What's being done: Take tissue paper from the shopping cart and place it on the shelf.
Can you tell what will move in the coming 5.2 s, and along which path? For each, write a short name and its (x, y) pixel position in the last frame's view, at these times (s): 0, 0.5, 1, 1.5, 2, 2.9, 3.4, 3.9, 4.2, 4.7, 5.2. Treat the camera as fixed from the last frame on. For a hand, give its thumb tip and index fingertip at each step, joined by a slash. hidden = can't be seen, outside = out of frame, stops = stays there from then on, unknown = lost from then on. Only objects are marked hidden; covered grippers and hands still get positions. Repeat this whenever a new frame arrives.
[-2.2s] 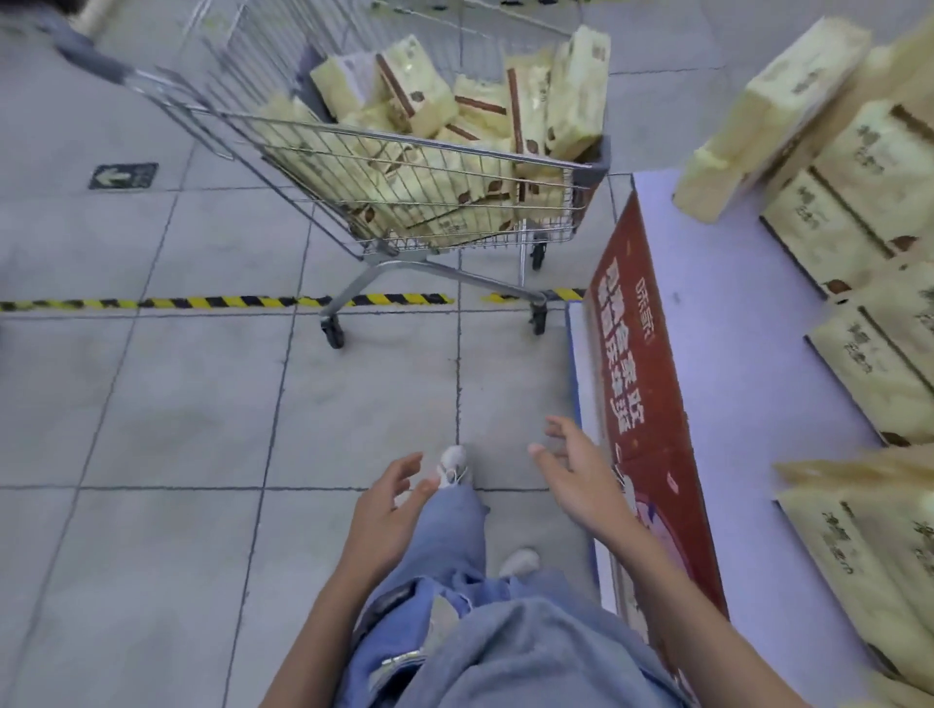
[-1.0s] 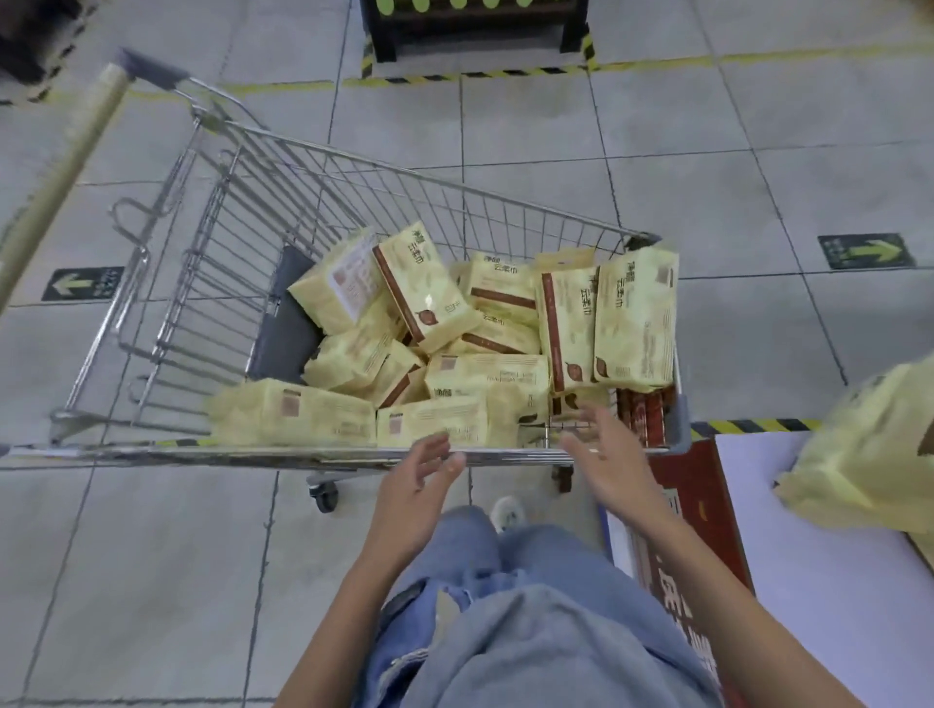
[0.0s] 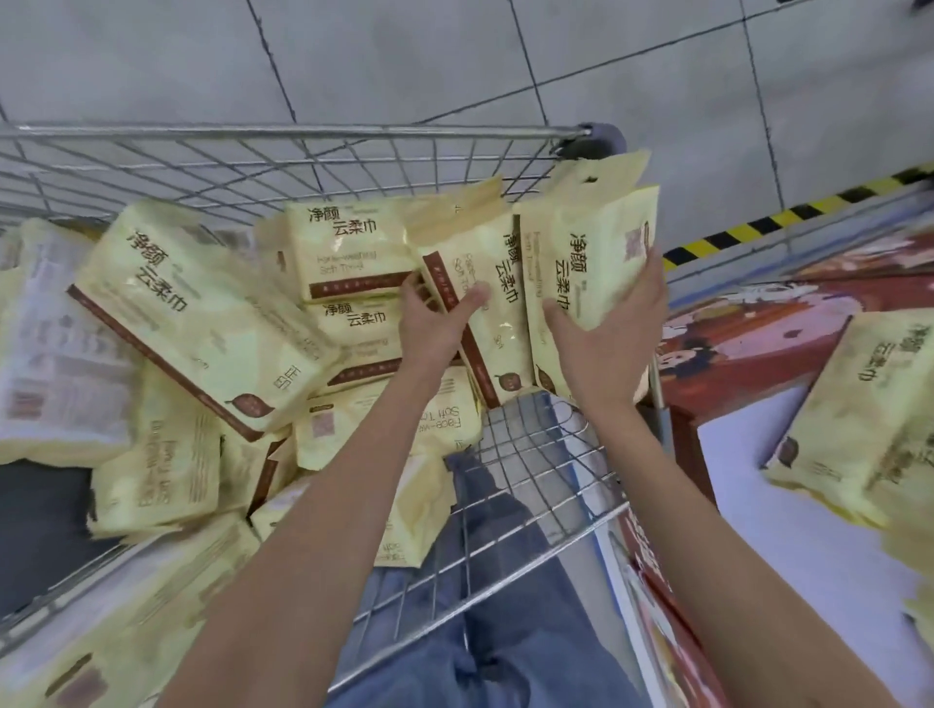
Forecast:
yellow tissue pack: (587, 277) (600, 295) (683, 446) (741, 662) outside outside outside outside outside outside outside
yellow tissue pack: (479, 299) (465, 292) (401, 425) (428, 634) outside outside outside outside outside outside outside
left hand: (488, 284)/(431, 274) (486, 282)/(415, 276) (411, 457)/(298, 385) outside/(363, 558) outside/(586, 696) outside outside outside outside outside outside
right hand: (547, 297)/(654, 250) (557, 299)/(666, 250) (662, 475)/(797, 399) outside/(899, 675) outside outside outside outside outside outside outside

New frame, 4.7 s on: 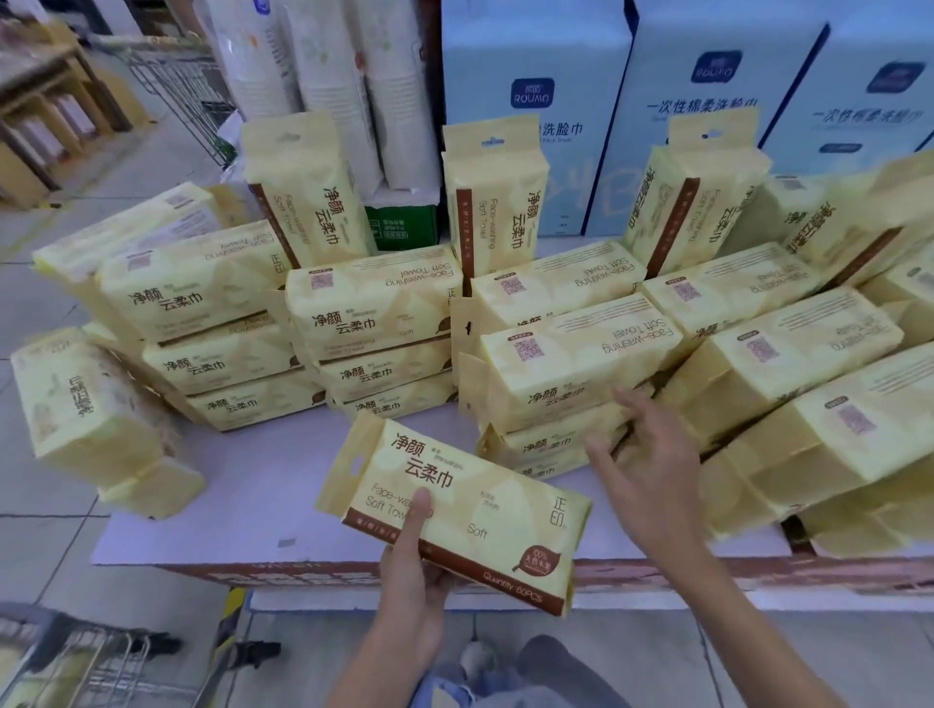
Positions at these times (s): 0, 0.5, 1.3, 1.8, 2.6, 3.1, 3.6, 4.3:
yellow tissue pack: (460, 514) (507, 509) (567, 498) (583, 489) stops
left hand: (431, 496)/(441, 491) (512, 515)/(481, 488) (525, 524)/(501, 503) (548, 506)/(529, 493) outside outside outside outside
right hand: (581, 434)/(604, 388) (584, 505)/(553, 525) (606, 468)/(621, 469) (597, 472)/(608, 494) (600, 645)/(572, 608) outside outside outside

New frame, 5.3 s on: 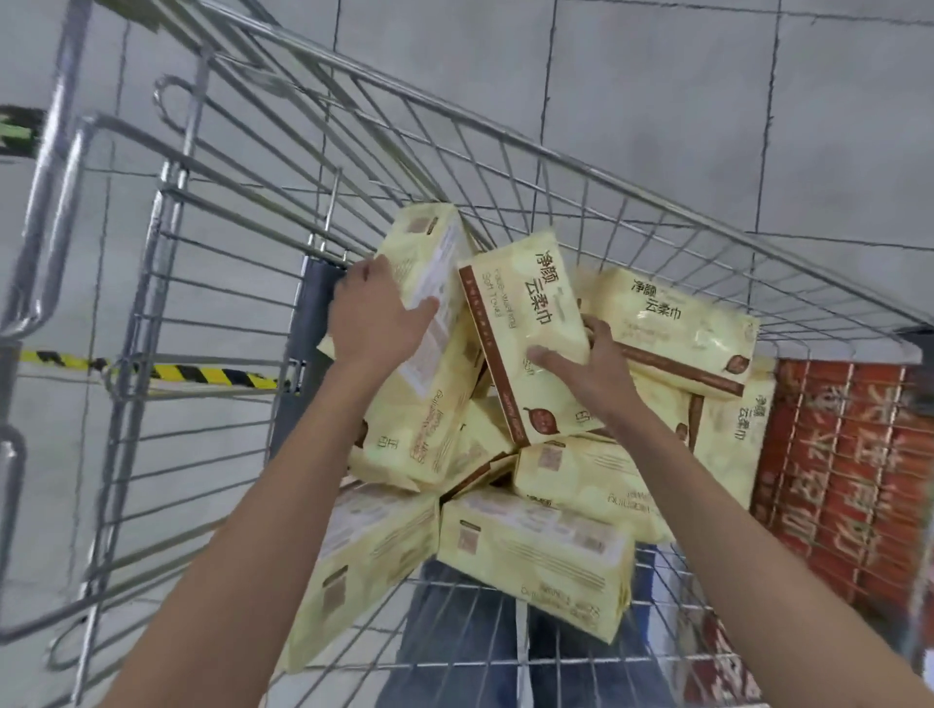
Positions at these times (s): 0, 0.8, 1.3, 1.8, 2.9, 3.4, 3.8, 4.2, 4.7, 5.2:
yellow tissue pack: (531, 336) (548, 364) (745, 619) outside outside outside outside outside outside outside
yellow tissue pack: (416, 299) (409, 321) (429, 555) outside outside outside outside outside outside outside
left hand: (434, 294)/(380, 264) (431, 325)/(368, 258) (433, 609)/(388, 506) outside outside outside outside outside outside outside
right hand: (525, 349)/(573, 316) (543, 388)/(588, 336) (746, 664)/(743, 529) outside outside outside outside outside outside outside

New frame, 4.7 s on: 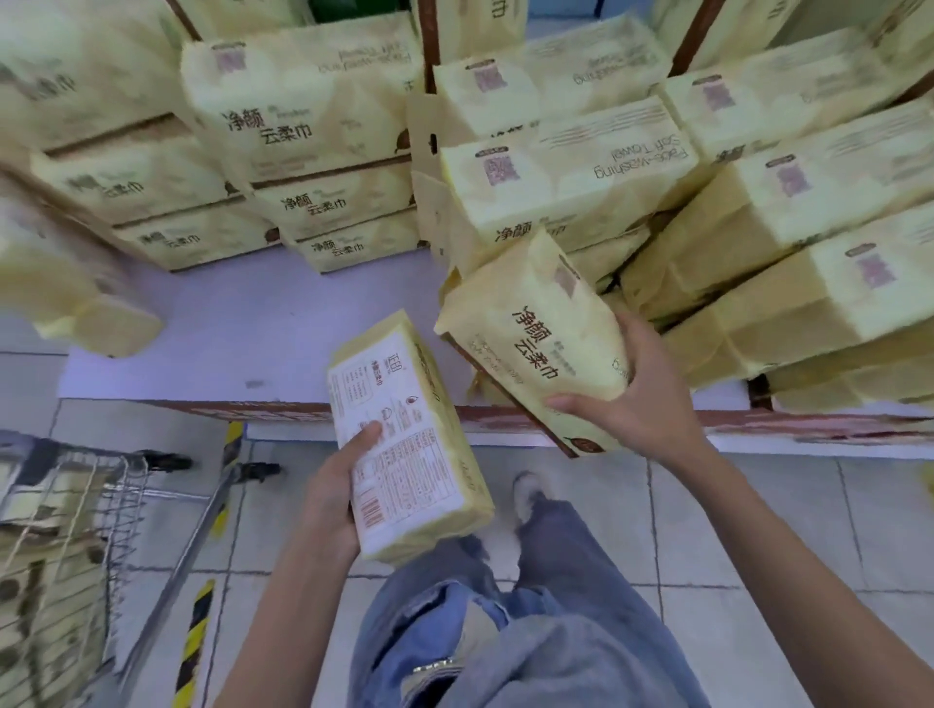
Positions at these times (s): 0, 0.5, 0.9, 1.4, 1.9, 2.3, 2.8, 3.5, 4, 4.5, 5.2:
yellow tissue pack: (533, 343) (549, 325) (559, 325) (566, 329) (588, 357) stops
yellow tissue pack: (407, 441) (454, 463) (482, 462) (471, 468) (504, 302) (582, 292) (580, 282) (569, 281) (588, 278) (606, 262) (593, 266)
left hand: (389, 430)/(407, 422) (440, 450)/(452, 445) (474, 456)/(478, 445) (439, 479)/(462, 450) (587, 338)/(443, 315) (575, 326)/(496, 295) (540, 323)/(426, 267) (530, 287)/(461, 267) (559, 358)/(467, 254) (572, 333)/(492, 236) (554, 306)/(499, 282)
right hand: (538, 403)/(587, 312) (570, 373)/(549, 280) (575, 369)/(559, 272) (569, 364)/(566, 271) (670, 275)/(582, 350) (737, 256)/(652, 271) (742, 182)/(656, 240) (708, 250)/(659, 183) (676, 240)/(686, 196) (671, 228)/(694, 199) (676, 232)/(666, 242)

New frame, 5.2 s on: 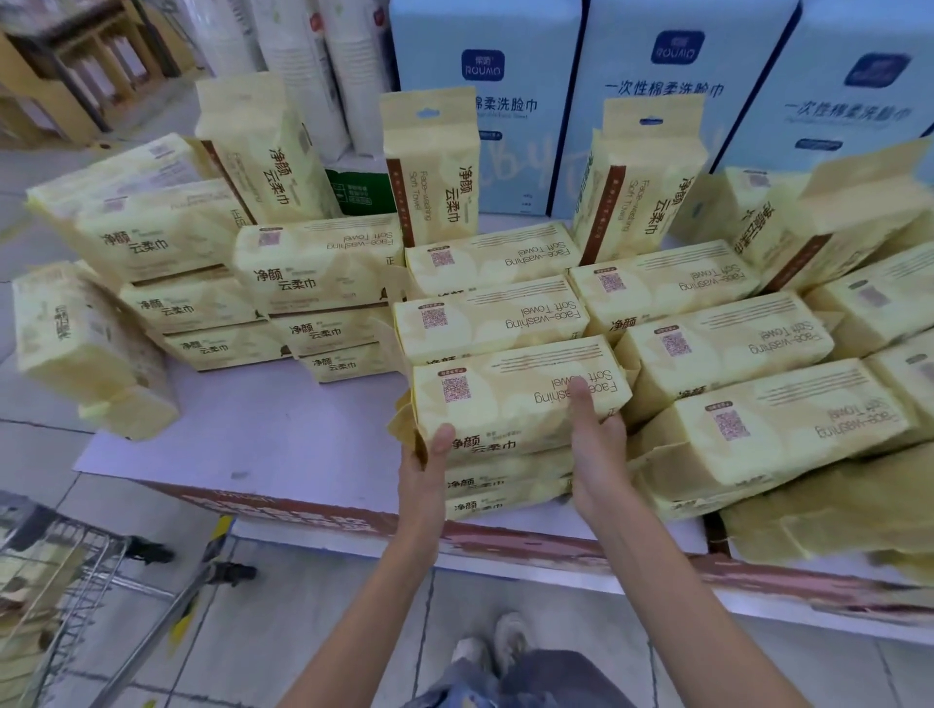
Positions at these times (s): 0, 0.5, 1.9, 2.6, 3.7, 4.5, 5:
left hand: (456, 427)/(437, 404) (437, 493)/(398, 465) outside outside outside outside outside
right hand: (573, 376)/(580, 383) (547, 479)/(570, 451) outside outside outside outside outside

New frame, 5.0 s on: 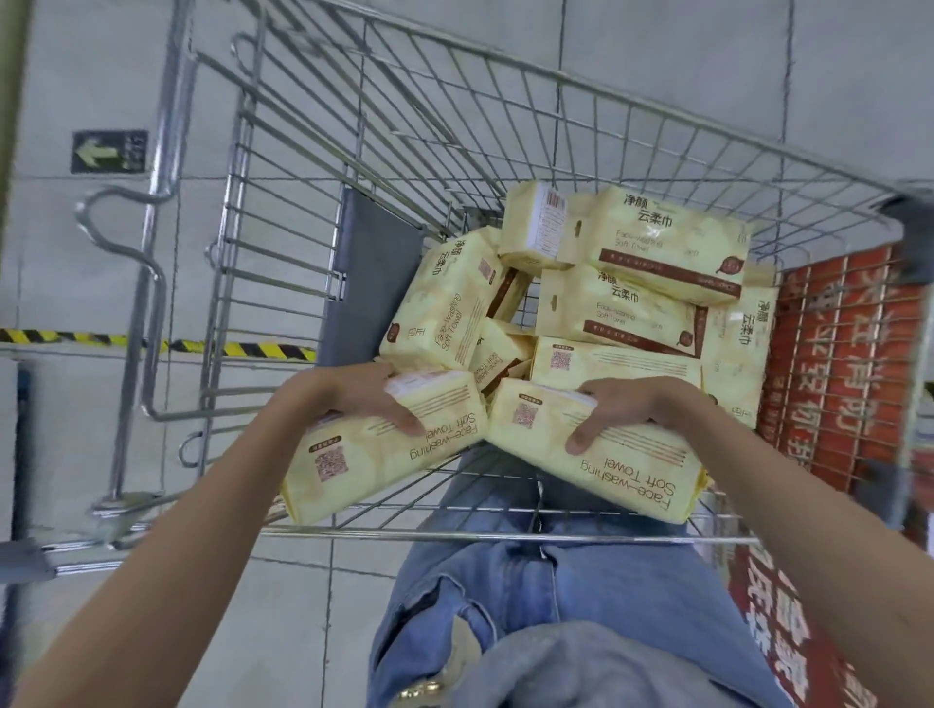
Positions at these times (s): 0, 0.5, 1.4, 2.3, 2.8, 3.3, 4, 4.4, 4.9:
yellow tissue pack: (384, 442) (423, 403) (453, 408) outside outside outside outside outside outside
yellow tissue pack: (595, 448) (681, 414) (662, 572) outside outside outside outside outside outside
left hand: (424, 435)/(408, 391) (457, 383)/(432, 338) (445, 351)/(480, 350) outside outside outside outside outside outside
right hand: (570, 454)/(568, 422) (704, 424)/(634, 381) (708, 610)/(663, 506) outside outside outside outside outside outside

